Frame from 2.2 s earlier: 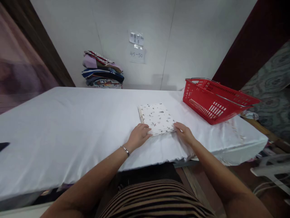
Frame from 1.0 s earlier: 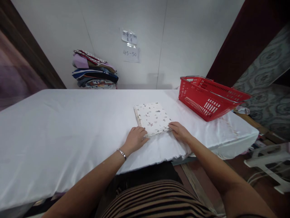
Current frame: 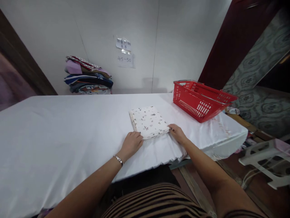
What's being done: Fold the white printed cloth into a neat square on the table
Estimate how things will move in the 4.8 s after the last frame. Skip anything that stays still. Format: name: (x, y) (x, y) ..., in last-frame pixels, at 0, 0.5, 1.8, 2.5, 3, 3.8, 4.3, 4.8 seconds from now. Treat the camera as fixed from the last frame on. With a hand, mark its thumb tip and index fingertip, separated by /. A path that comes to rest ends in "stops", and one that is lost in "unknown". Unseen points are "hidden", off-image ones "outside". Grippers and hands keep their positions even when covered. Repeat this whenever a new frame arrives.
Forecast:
left hand: (142, 140)/(142, 141) (143, 142)/(143, 142) (134, 113)/(130, 111) (135, 111)/(132, 107) (140, 118)/(138, 115) stops
right hand: (171, 130)/(167, 127) (157, 130)/(153, 125) (137, 149)/(133, 134) (136, 148)/(131, 134) (156, 128)/(157, 121) unknown

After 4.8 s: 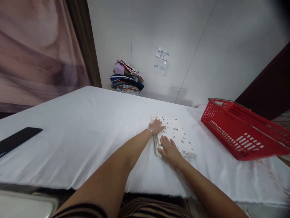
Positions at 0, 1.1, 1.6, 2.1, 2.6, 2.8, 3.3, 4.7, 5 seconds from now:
left hand: (165, 127)/(163, 123) (157, 153)/(156, 153) (157, 153)/(156, 154) (156, 152)/(156, 154) (155, 151)/(157, 153) (155, 149)/(157, 151) (159, 154)/(160, 153) (158, 149)/(157, 155) (158, 150)/(157, 155)
right hand: (158, 149)/(159, 139) (167, 153)/(163, 147) (164, 154)/(160, 148) (162, 156)/(160, 149) (163, 155)/(160, 148) (163, 157)/(159, 149) (165, 156)/(160, 147) (171, 128)/(172, 125) (181, 130)/(183, 130)

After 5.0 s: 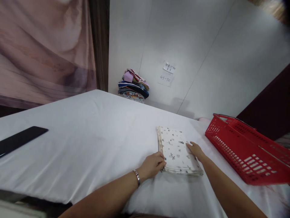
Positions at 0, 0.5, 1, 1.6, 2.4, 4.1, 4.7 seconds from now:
white printed cloth: (176, 147) (179, 150) (179, 150) (180, 150) (174, 156) (157, 145) (157, 144)
left hand: (165, 164)/(163, 170) (166, 168)/(169, 169) (165, 167)/(168, 168) (172, 179)/(180, 169) (181, 175)/(191, 166) (145, 132)/(140, 133) (142, 140)/(134, 134)
right hand: (186, 143)/(188, 144) (190, 151)/(191, 156) unknown

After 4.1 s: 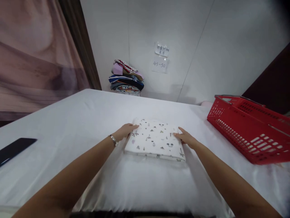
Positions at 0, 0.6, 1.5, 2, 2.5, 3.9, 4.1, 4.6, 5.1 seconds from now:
white printed cloth: (155, 137) (155, 138) (157, 140) (156, 140) (156, 139) (154, 137) (154, 138) (154, 137) (178, 129)
left hand: (139, 127)/(136, 128) (137, 136)/(129, 131) (144, 153)/(146, 152) (141, 156)/(146, 151) (141, 157)/(146, 152) (155, 149)/(161, 137) (155, 147)/(161, 136) (155, 149)/(161, 137) (152, 148)/(156, 132)
right hand: (174, 133)/(179, 127) (177, 144)/(181, 135) (179, 159)/(174, 156) (181, 161)/(174, 155) (181, 160)/(174, 156) (184, 147)/(177, 136) (183, 154)/(177, 142) (182, 147)/(176, 136) (198, 119)/(193, 113)

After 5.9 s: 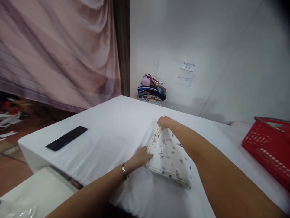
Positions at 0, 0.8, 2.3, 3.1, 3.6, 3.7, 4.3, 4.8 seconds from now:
white printed cloth: (169, 153) (169, 152) (168, 152) (168, 152) (168, 152) (167, 151) (166, 146) (166, 147)
left hand: (151, 156)/(151, 154) (152, 150)/(150, 146) (148, 149)/(147, 152) stops
right hand: (163, 126)/(159, 126) (158, 128)/(159, 126) (159, 131)/(155, 131) (157, 129)/(155, 131) (154, 130)/(152, 125) (152, 133)/(152, 127) (148, 139)/(150, 133) (157, 145)/(159, 136)

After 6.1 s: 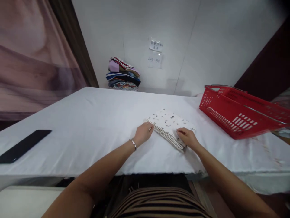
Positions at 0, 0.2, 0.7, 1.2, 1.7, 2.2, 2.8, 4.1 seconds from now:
left hand: (152, 129)/(154, 129) (156, 126)/(158, 127) (158, 127)/(160, 128) (164, 130)/(164, 131) (168, 131)/(169, 133) (171, 133)/(170, 134) (171, 133)/(170, 134) (168, 137)/(168, 136)
right hand: (178, 132)/(176, 131) (176, 137)/(175, 138) (179, 141)/(177, 141) (179, 139)/(177, 140) (180, 139)/(177, 139) (178, 140)/(177, 141) (180, 141)/(178, 142) (178, 149)/(175, 146)

